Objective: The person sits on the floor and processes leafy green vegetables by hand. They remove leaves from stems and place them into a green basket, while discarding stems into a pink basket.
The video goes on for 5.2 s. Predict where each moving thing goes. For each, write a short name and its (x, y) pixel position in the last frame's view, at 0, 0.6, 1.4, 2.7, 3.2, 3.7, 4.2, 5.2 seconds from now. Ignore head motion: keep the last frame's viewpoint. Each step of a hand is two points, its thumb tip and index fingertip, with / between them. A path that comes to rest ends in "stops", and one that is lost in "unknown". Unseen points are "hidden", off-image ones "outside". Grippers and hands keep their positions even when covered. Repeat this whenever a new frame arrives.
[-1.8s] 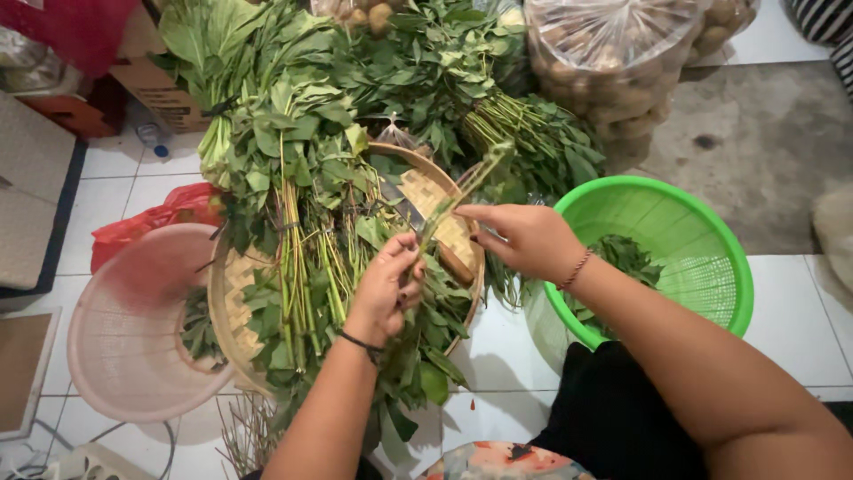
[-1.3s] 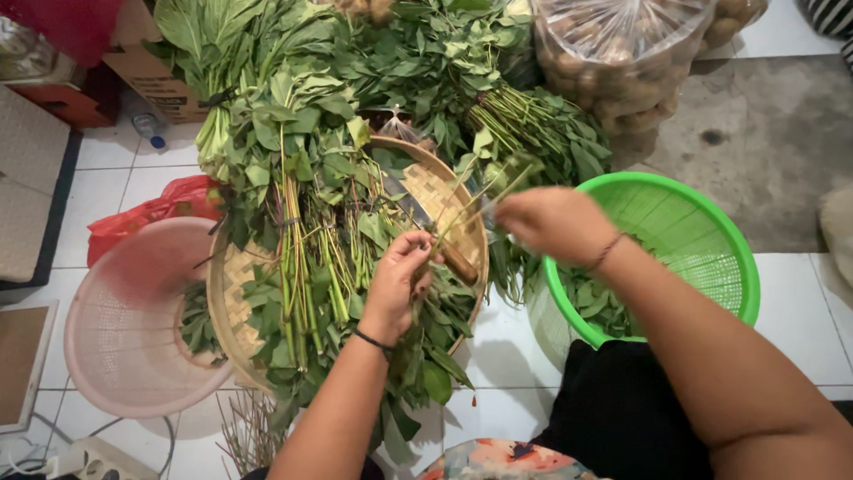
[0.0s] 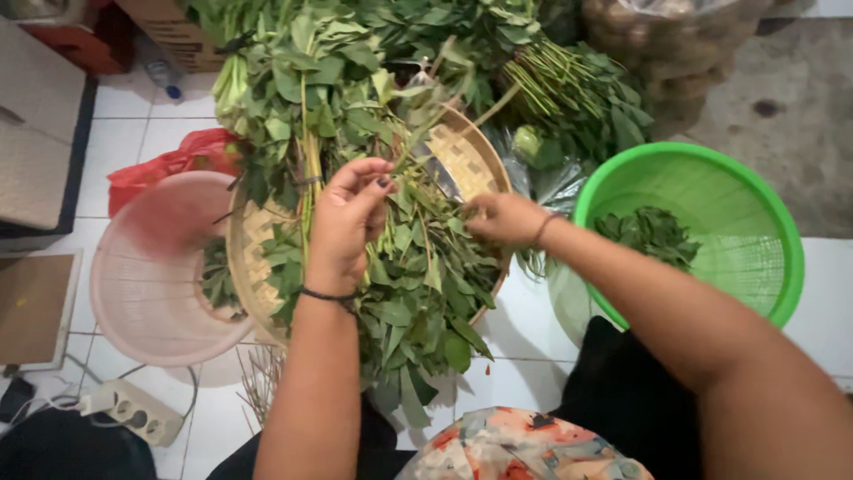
thin branching cassava stem: (421, 133) (432, 142) (456, 159) (474, 178) (501, 183) (475, 207) (156, 361) hidden
left hand: (383, 184)/(383, 168) (403, 177)/(405, 162) (425, 187)/(432, 178) (449, 202)/(455, 195) (459, 219)/(465, 211) (437, 225)/(446, 219) (152, 396)/(154, 377) (295, 260)/(288, 239)
right hand: (473, 226)/(469, 214) (530, 197)/(530, 198) (522, 183)/(501, 148) (590, 126)/(581, 101) (593, 102)/(579, 114) (510, 201)/(501, 190) (334, 152)/(335, 161) (509, 182)/(492, 171)

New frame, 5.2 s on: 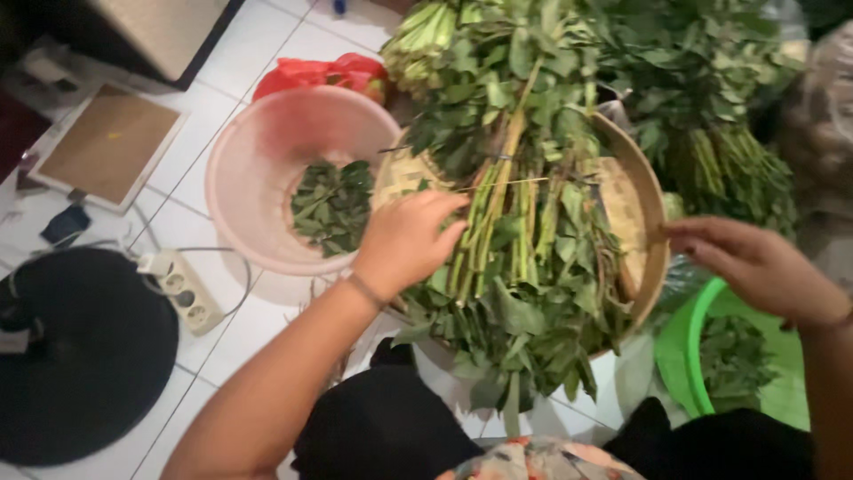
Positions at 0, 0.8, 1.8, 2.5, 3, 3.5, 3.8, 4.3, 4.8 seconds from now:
bundle of cassava leaves: (536, 260) (498, 252) (500, 235) (504, 248) (470, 245) (488, 239) (509, 241) stops
knife with wooden handle: (620, 267) (620, 267) (620, 267) (620, 267) (620, 267) (591, 225) (627, 253) (602, 279) (601, 287)
left hand: (459, 228)/(460, 205) (487, 224)/(509, 202) (497, 179)/(506, 188) (498, 218)/(498, 187) (456, 200)/(461, 177) (479, 221)/(470, 188) (512, 242)/(495, 200) (537, 249)/(507, 214) (529, 247)/(497, 204)
right hand: (688, 249)/(665, 229) (531, 232)/(557, 195) (570, 258)/(562, 227) (528, 241)/(533, 237) (537, 234)/(537, 230) (579, 242)/(589, 222) (615, 222)/(613, 197) (652, 346)/(629, 306) (643, 350)/(620, 310)

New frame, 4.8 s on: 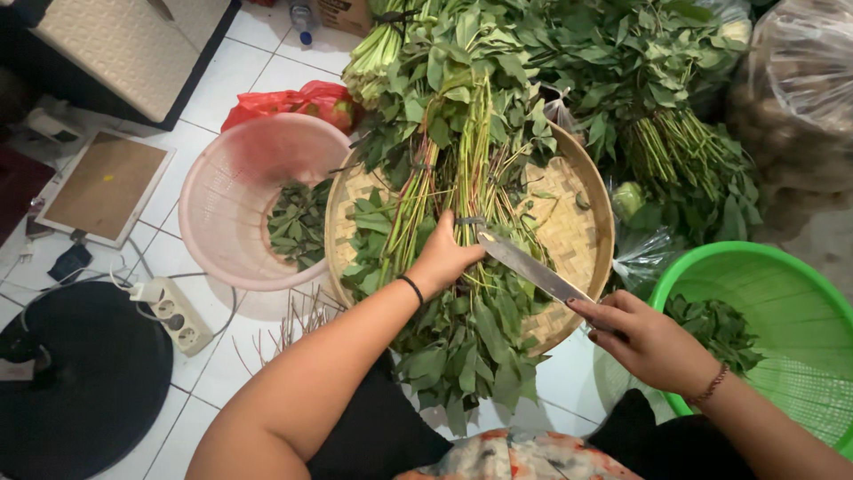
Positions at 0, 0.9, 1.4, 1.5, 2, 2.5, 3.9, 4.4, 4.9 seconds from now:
bundle of cassava leaves: (471, 243) (485, 245) (477, 247) (480, 245) (503, 253) (544, 251) stops
knife with wooden handle: (549, 281) (569, 251) (587, 231) (579, 231) (636, 235) stops
long cassava stem with reddish stalks: hidden hidden hidden hidden hidden (574, 176) (576, 199) (535, 186) (527, 183)
left hand: (484, 248)/(455, 209) (485, 263)/(480, 226) (457, 216)/(467, 220) (455, 216)/(464, 216) (446, 211)/(463, 204) (488, 225)/(471, 172) (568, 197)/(580, 185) (506, 155)/(520, 162) (488, 156)/(500, 157)
right hand: (593, 340)/(568, 302) (617, 288)/(588, 257) (599, 268)/(592, 232) (586, 259)/(583, 227) (513, 190)/(513, 183) (576, 154)/(563, 132) (601, 240)/(591, 231) (596, 265)/(587, 267) (614, 239)/(609, 249)

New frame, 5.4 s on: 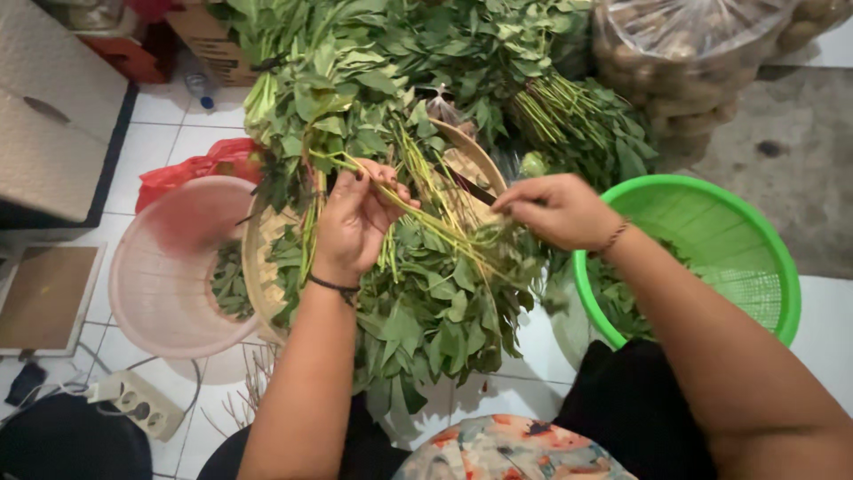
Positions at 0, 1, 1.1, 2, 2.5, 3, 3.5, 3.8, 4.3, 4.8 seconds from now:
long cassava stem with reddish stalks: (407, 208) (424, 215) (426, 215) (382, 187) (387, 184) (387, 174) (375, 176) (378, 180) (385, 185) (383, 188)
handful of plucked leaves: hidden hidden hidden hidden (521, 273) (528, 249) (528, 233) (557, 230) (546, 253) (602, 207)
left hand: (362, 173)/(376, 180) (396, 183)/(409, 182) (402, 184)/(414, 181) (343, 162)/(354, 161) (330, 159)/(340, 154) (324, 163)/(335, 160) (305, 167)/(316, 163) (311, 165)/(323, 162) stops
right hand: (516, 212)/(500, 212) (530, 207)/(525, 202) (534, 205)/(532, 205) (471, 286)/(464, 290) (526, 251)/(522, 253) (551, 207)/(532, 216) (550, 203)/(542, 210) (542, 187)/(545, 188) (532, 217)/(525, 217) (598, 168)/(591, 172)

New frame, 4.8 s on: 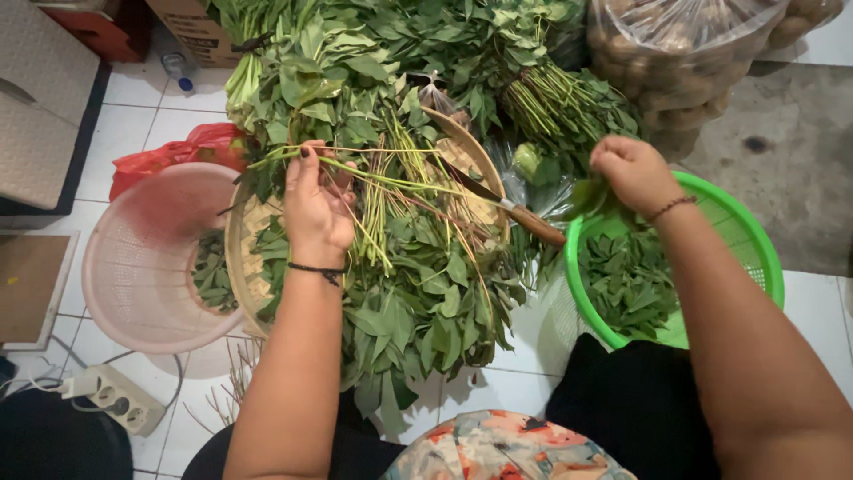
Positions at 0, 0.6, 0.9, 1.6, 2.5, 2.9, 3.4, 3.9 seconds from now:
long cassava stem with reddish stalks: (373, 177) (404, 191) (403, 194) (393, 180) (283, 189) (42, 331) (259, 383) hidden
left hand: (300, 150)/(313, 148) (346, 153)/(358, 153) (347, 156)/(359, 154) (336, 156)/(349, 153) (205, 170)/(218, 162) (48, 334)/(70, 328) (298, 384)/(286, 391) (238, 321)/(240, 305)
right hand: (592, 160)/(585, 164) (493, 219)/(481, 210) (488, 237)/(476, 231) (488, 212)/(487, 215) (447, 223)/(444, 227) (377, 157)/(379, 167) (163, 228)/(165, 230) (362, 167)/(357, 158)

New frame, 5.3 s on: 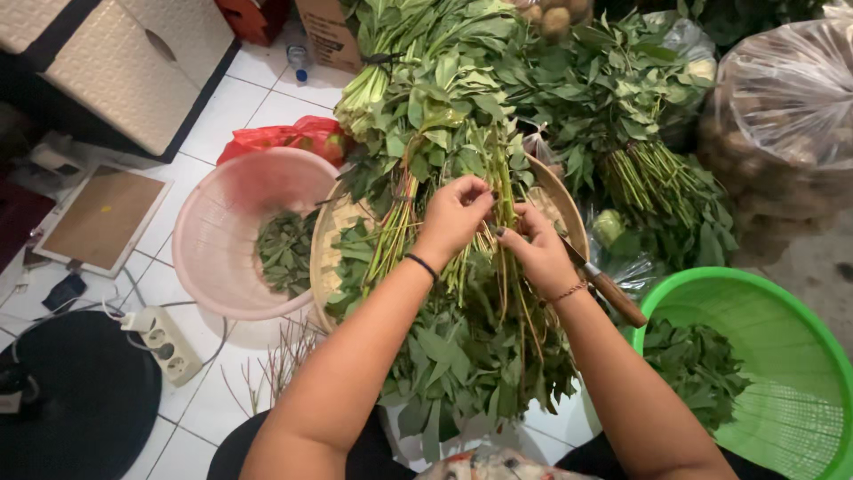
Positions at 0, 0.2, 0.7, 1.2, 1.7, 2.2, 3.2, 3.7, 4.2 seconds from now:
thick green cassava sprig: (507, 213) (521, 202) (439, 234) (538, 230) (579, 238) (368, 259) (417, 272) (399, 296) (389, 301)
left hand: (490, 193)/(490, 189) (461, 180)/(464, 179) (372, 157)/(355, 159) (528, 295)/(550, 269) (512, 261)/(513, 221) (325, 231)/(343, 238) (380, 215)/(398, 209) (386, 223)/(412, 223) (362, 221)/(388, 223)
right hand: (500, 234)/(500, 214) (517, 220)/(511, 201) (525, 239)/(506, 221) (543, 246)/(543, 225) (582, 216)/(574, 205) (620, 288)/(596, 258) (564, 216)/(561, 207) (544, 264)/(532, 261) (538, 233)/(527, 238)

